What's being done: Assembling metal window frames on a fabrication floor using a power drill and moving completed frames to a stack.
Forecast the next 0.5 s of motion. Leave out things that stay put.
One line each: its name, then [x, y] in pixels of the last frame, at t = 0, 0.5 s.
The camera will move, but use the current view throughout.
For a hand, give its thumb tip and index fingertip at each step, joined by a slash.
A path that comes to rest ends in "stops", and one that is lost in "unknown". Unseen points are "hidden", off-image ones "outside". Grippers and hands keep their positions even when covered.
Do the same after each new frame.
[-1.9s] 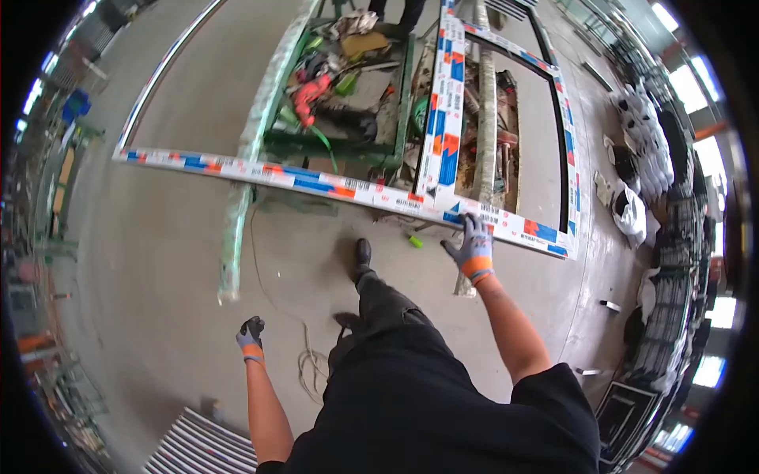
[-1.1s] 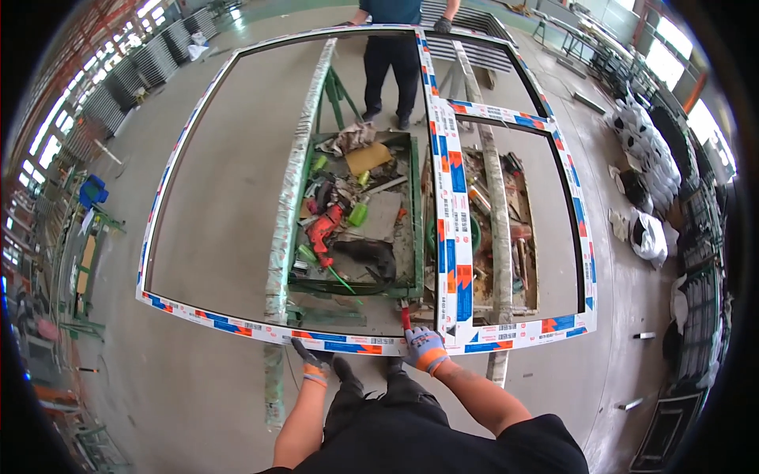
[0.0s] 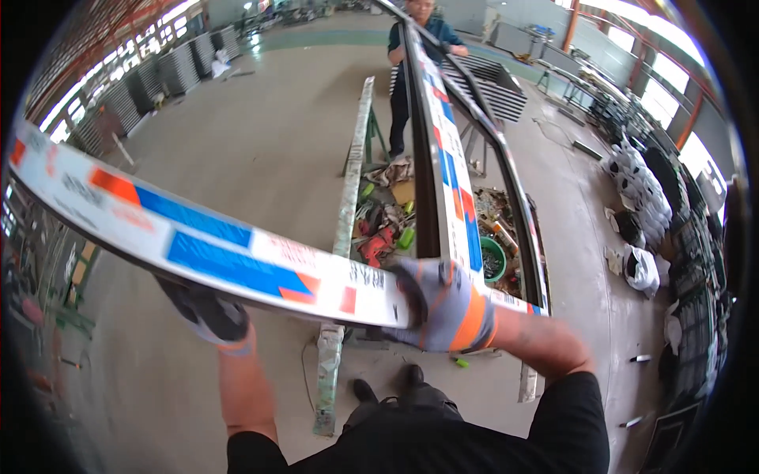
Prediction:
metal window frame with printed protective tape: [445, 154] [523, 115]
right hand: [385, 329]/[392, 281] [560, 64]/[544, 22]

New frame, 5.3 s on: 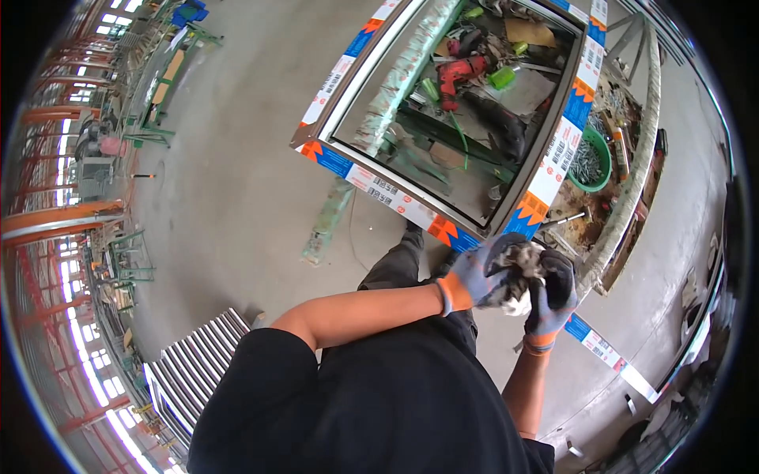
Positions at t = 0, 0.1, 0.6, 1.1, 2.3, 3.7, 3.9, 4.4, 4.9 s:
dirty white rag: [512, 273] [494, 258] [328, 146] [329, 129] [594, 125] [569, 130] [588, 83] [594, 39] [581, 81]
left hand: [514, 271]/[519, 241] [484, 259]/[496, 242] [329, 155]/[317, 142] [403, 192]/[394, 179] [550, 161]/[552, 137] [538, 178]/[522, 150] [560, 127]/[543, 106] [585, 49]/[569, 40] [551, 146]/[542, 127]
right hand: [539, 281]/[549, 261] [538, 266]/[547, 249] [539, 286]/[543, 281] [539, 286]/[544, 279] [552, 281]/[557, 278] [542, 208]/[551, 213] [543, 199]/[552, 208] [538, 197]/[553, 202] [540, 195]/[555, 202]

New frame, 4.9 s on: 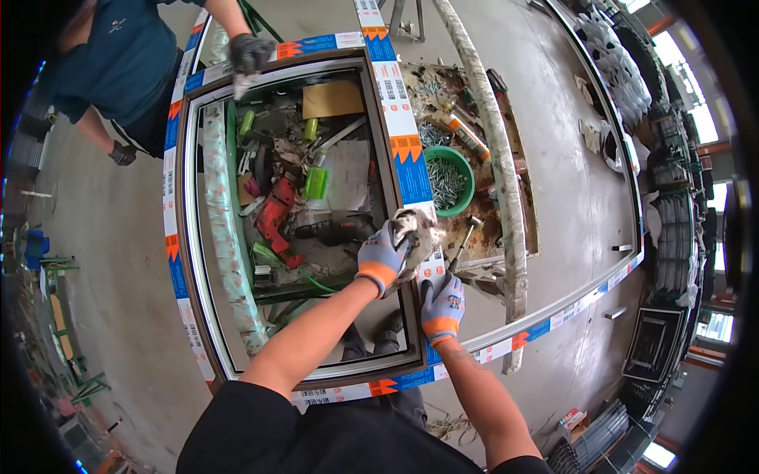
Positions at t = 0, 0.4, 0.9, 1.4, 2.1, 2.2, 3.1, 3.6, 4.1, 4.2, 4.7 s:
dirty white rag: [416, 237] [380, 95] [419, 243] [390, 147] [406, 193] [392, 159] [384, 148] [416, 330] [229, 381] [226, 366] [196, 257]
left hand: [407, 230]/[386, 212] [379, 86]/[362, 86] [408, 243]/[396, 227] [381, 136]/[365, 133] [403, 194]/[386, 193] [398, 159]/[380, 159] [386, 153]/[372, 156] [420, 340]/[406, 331] [238, 383]/[216, 379] [228, 374]/[208, 370] [192, 259]/[179, 255]
right hand: [430, 283]/[447, 273] [430, 288]/[445, 278] [437, 284]/[447, 275] [436, 284]/[443, 268] [439, 285]/[451, 272] [438, 284]/[450, 272] [434, 283]/[444, 267] [436, 270]/[443, 259] [433, 269]/[442, 255] [436, 268]/[446, 255] [439, 268]/[456, 256]

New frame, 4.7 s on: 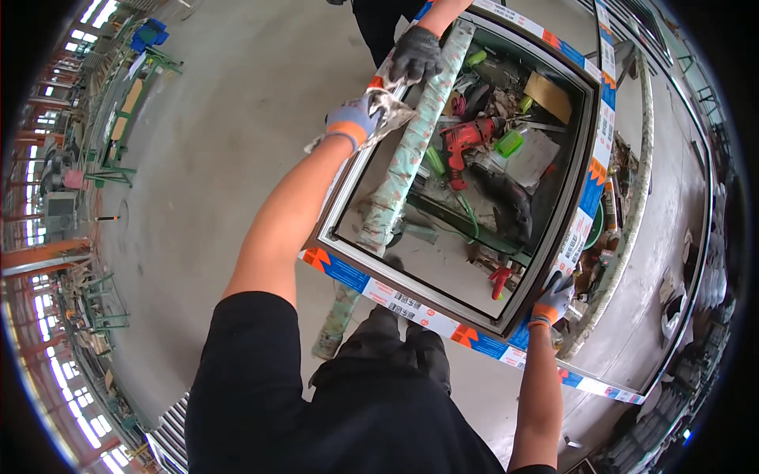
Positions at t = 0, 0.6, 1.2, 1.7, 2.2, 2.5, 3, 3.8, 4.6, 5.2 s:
dirty white rag: [382, 114] [350, 183] [314, 213] [362, 152] [338, 203] [376, 131] [381, 278] [494, 329] [583, 210] [599, 270]
left hand: [380, 111]/[364, 101] [346, 181]/[332, 167] [316, 208]/[309, 204] [357, 153]/[341, 147] [333, 199]/[321, 195] [365, 133]/[350, 127] [376, 296]/[370, 282] [513, 327]/[519, 319] [581, 201]/[582, 182] [575, 207]/[568, 194]

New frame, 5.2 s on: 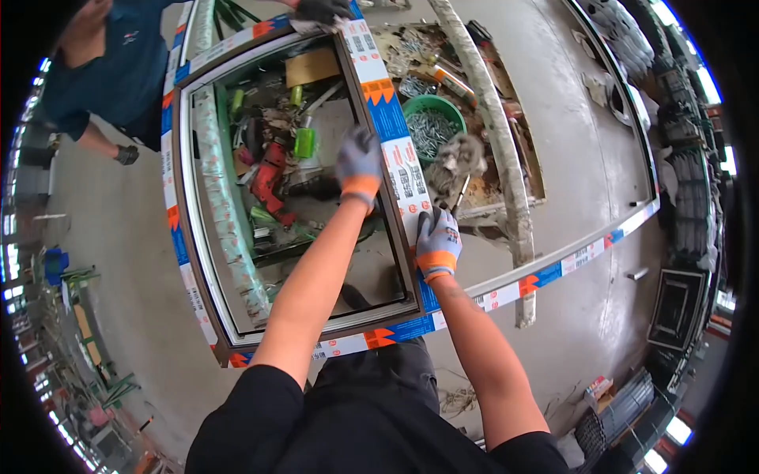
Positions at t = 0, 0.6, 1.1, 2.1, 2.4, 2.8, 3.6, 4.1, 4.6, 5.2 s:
black corded power drill: [318, 187] [334, 189] [323, 194] [348, 459] outside outside [165, 394] [146, 370] [128, 363] [149, 392]
left hand: [373, 141]/[360, 136] [377, 201]/[361, 200] [322, 212]/[311, 197] [383, 464]/[357, 443] outside/[345, 468] [338, 469]/[334, 461] [222, 422]/[211, 410] [193, 386]/[191, 377] [187, 321]/[197, 313] [155, 260]/[159, 264]
right hand: [421, 214]/[432, 209] [416, 214]/[432, 209] [403, 213]/[422, 208] [419, 251]/[424, 227] [401, 457]/[359, 421] [328, 470]/[299, 441] [167, 420]/[167, 393] [130, 416]/[137, 386] [128, 394]/[151, 371] [133, 398]/[147, 378]

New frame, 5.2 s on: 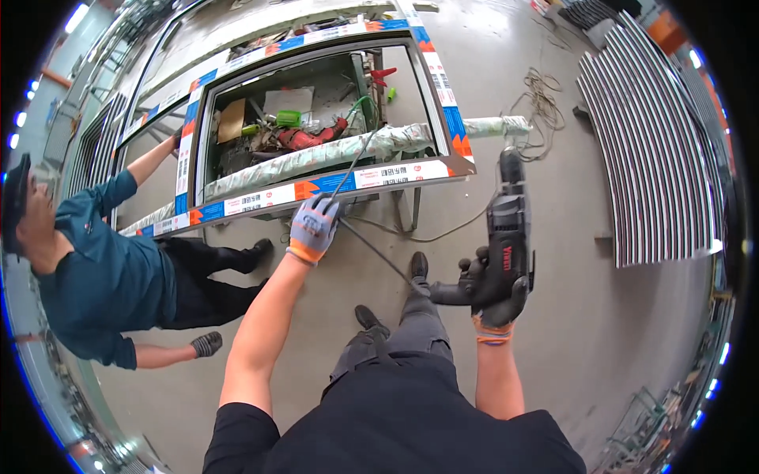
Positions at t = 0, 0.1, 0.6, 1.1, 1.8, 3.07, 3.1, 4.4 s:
black corded power drill: [505, 243] [485, 265] [404, 270] [400, 266] [402, 252] stops
left hand: [333, 217]/[337, 203] [329, 229]/[335, 214] [364, 183]/[371, 169] [362, 160]/[362, 157] stops
right hand: [523, 279]/[483, 248] [500, 295]/[466, 270] [402, 296]/[415, 274] [394, 299]/[417, 270] [388, 281]/[416, 254] stops

